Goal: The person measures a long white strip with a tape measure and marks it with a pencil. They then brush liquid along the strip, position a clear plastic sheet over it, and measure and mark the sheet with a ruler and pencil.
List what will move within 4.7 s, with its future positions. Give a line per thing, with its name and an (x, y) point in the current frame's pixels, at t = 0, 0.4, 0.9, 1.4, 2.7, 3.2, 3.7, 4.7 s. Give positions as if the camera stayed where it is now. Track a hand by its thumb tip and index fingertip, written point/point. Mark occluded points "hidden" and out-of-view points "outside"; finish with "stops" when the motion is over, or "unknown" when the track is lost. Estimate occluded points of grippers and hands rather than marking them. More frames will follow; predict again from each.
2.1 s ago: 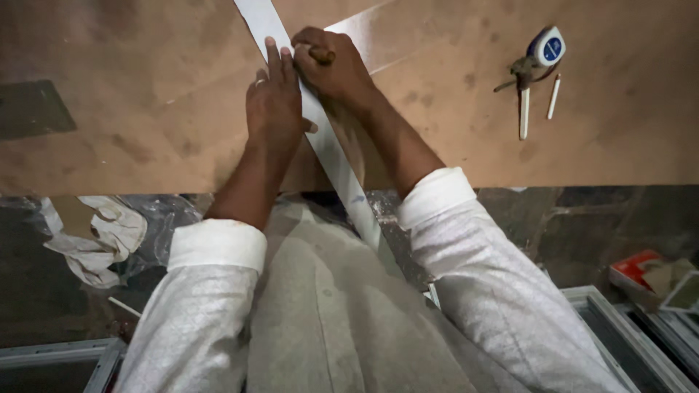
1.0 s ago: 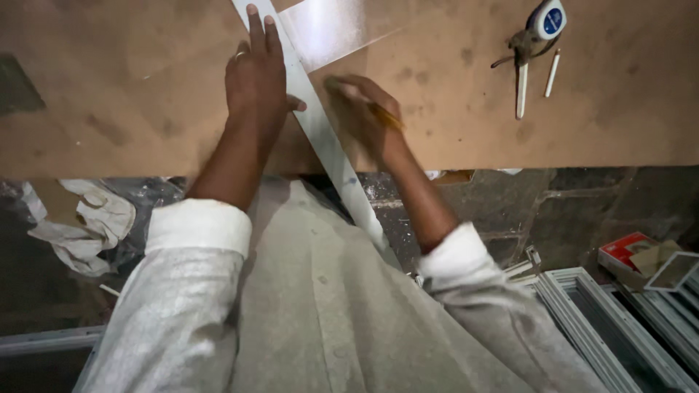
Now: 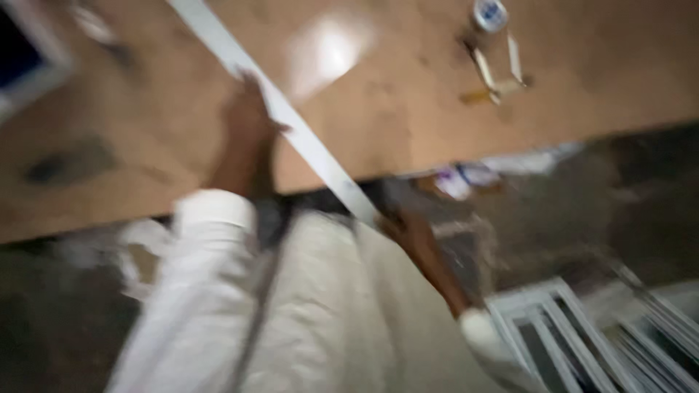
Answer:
long white straightedge: (262, 87) (250, 84) (310, 58) outside (529, 17) stops
glass cutter with amber handle: (494, 91) (494, 91) (494, 91) (494, 91) (494, 91) (499, 81) (466, 100) (334, 199)
clear rectangular glass piece: (209, 102) (209, 102) (209, 102) (209, 102) (240, 155) (265, 200) (294, 240) (296, 239)
clear rectangular glass piece: (328, 52) (328, 52) (328, 52) (328, 52) (305, 72) (276, 124) (294, 157) (296, 128)
left hand: (291, 133)/(252, 67) (301, 121)/(264, 57) (255, 207)/(238, 189) (288, 244)/(271, 234) (222, 177)/(167, 200) (265, 222)/(271, 231) (298, 282)/(297, 278) (303, 283)/(300, 281)
right hand: (384, 217)/(395, 208) (360, 208)/(385, 178) (407, 195)/(419, 174) (588, 96)/(611, 72) (467, 199)/(466, 205) (498, 49)/(475, 79) (465, 101)/(459, 108) (337, 209)/(338, 205)

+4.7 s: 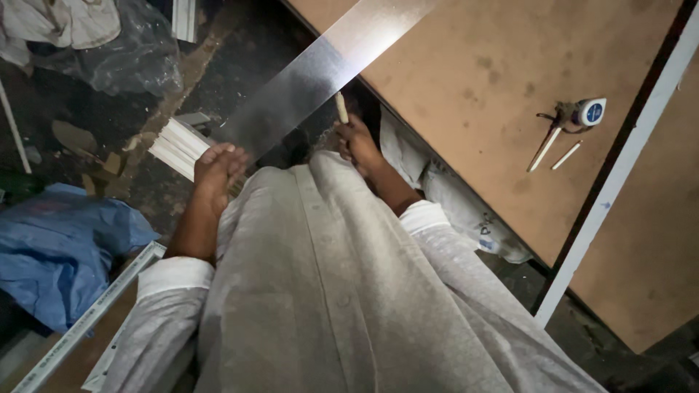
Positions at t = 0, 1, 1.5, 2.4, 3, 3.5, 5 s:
glass cutter with amber handle: (343, 114) (342, 110) (341, 111) (332, 96) (340, 103) (368, 142) (513, 130)
clear rectangular glass piece: (278, 107) (279, 103) (279, 103) (279, 103) (283, 106) (242, 124) (378, 20)
left hand: (234, 149)/(231, 146) (229, 149)/(227, 146) (230, 150)/(227, 146) (232, 150)/(229, 146) (232, 150)/(229, 146) (208, 145)/(199, 143) (307, 42)/(310, 38)
right hand: (335, 123)/(338, 122) (332, 123)/(333, 112) (334, 121)/(331, 106) (323, 106)/(323, 92) (325, 105)/(327, 94) (360, 147)/(359, 141) (462, 207)/(477, 197)

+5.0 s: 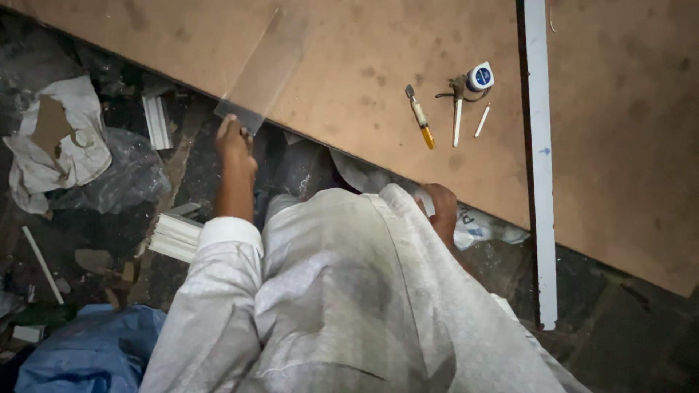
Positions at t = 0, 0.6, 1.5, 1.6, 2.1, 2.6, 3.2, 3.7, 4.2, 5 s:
clear rectangular glass piece: (260, 71) (273, 74) (273, 44) (275, 40) (275, 62) (277, 66) (296, 85) (346, 36) (335, 24) (333, 19)
clear rectangular glass piece: (269, 68) (276, 71) (258, 32) (259, 26) (264, 56) (265, 61) (251, 56) (252, 53) (267, 62) (298, 63)
left hand: (233, 110)/(236, 107) (241, 109)/(243, 111) (204, 45)/(202, 31) (203, 29)/(200, 18) (220, 49)/(220, 41) (223, 36)/(220, 36) (224, 47)/(220, 54) (214, 46)/(219, 42) (224, 52)/(232, 47) (246, 57)/(254, 55)
right hand: (415, 200)/(424, 186) (415, 179)/(423, 167) (328, 67)/(345, 38) (325, 65)/(341, 36) (340, 98)/(344, 91) (338, 93)/(347, 91) (353, 115)/(355, 116) (391, 56)/(392, 59) (392, 69)/(399, 69) (361, 143)/(365, 141)

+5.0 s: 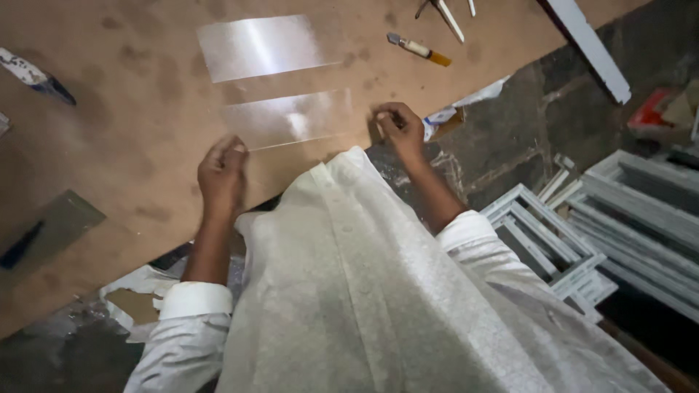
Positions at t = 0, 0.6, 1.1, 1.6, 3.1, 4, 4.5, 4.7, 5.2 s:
white and blue tape measure: outside outside outside (402, 113) (390, 198) (300, 158) (161, 81) (161, 64) (170, 66)
short white pencil: (472, 7) (472, 7) (472, 7) (472, 7) (442, 116) (458, 90) (432, 83) (424, 117) (385, 115)
left hand: (240, 147)/(237, 137) (320, 191)/(311, 186) (378, 236)/(367, 228) (367, 121)/(353, 95) (371, 182)/(367, 178) (307, 157)/(300, 144) (176, 82)/(174, 75) (172, 68)/(173, 63) (180, 71)/(182, 68)
right hand: (380, 113)/(380, 107) (441, 23)/(447, 10) outside (387, 131)/(392, 99) (437, 113)/(422, 110) (435, 109)/(444, 94) (405, 95)/(417, 86) (404, 125)/(413, 116) (386, 120)/(379, 113)

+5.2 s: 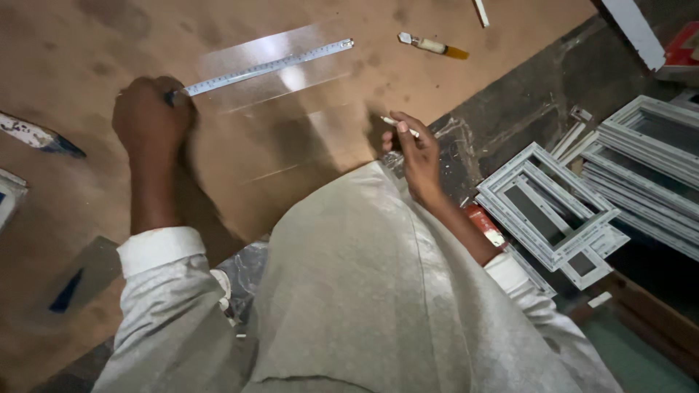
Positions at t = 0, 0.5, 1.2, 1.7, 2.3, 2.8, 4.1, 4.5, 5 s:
white and blue tape measure: (170, 98) (183, 105) (185, 108) (191, 114) (191, 114) (189, 108) (190, 111) stops
short white pencil: (400, 127) (342, 107) (326, 109) (305, 73) (289, 90) (294, 118) (306, 127) (288, 81) (294, 72)
left hand: (180, 96)/(180, 91) (187, 101)/(187, 97) (188, 107)/(190, 100) (193, 109)/(194, 101) (198, 114)/(195, 105) (198, 109)/(192, 99) (195, 108)/(193, 100) (194, 110)/(192, 105) (195, 112)/(194, 106)
right hand: (400, 127)/(392, 116) (339, 113)/(338, 111) (328, 114)/(325, 109) (311, 80)/(309, 77) (298, 100)/(294, 93) (305, 122)/(300, 113) (313, 131)/(313, 124) (297, 86)/(299, 80) (300, 79)/(302, 78)

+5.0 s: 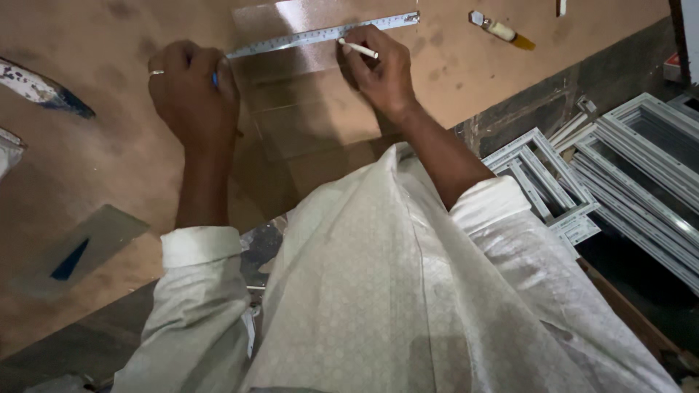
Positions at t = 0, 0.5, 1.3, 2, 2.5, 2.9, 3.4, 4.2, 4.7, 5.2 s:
white and blue tape measure: (215, 74) (215, 75) (216, 72) (216, 71) (216, 71) (216, 72) (210, 47) (206, 40) stops
short white pencil: (358, 48) (356, 49) (358, 51) (357, 52) (357, 51) (356, 52) (361, 50) (366, 31) (357, 21) (356, 22)
left hand: (220, 71)/(220, 64) (221, 69)/(220, 65) (218, 68)/(218, 66) (219, 67)/(218, 63) (219, 67)/(218, 63) (219, 68)/(217, 62) (207, 50)/(211, 44) (203, 39)/(206, 35) stops
right hand: (347, 47)/(349, 47) (346, 47)/(346, 43) (346, 51)/(348, 48) (347, 49)/(349, 46) (346, 48)/(348, 46) (344, 49)/(349, 51) (348, 51)/(352, 53) (353, 26)/(352, 26) (345, 17)/(348, 19) (345, 17)/(344, 19)

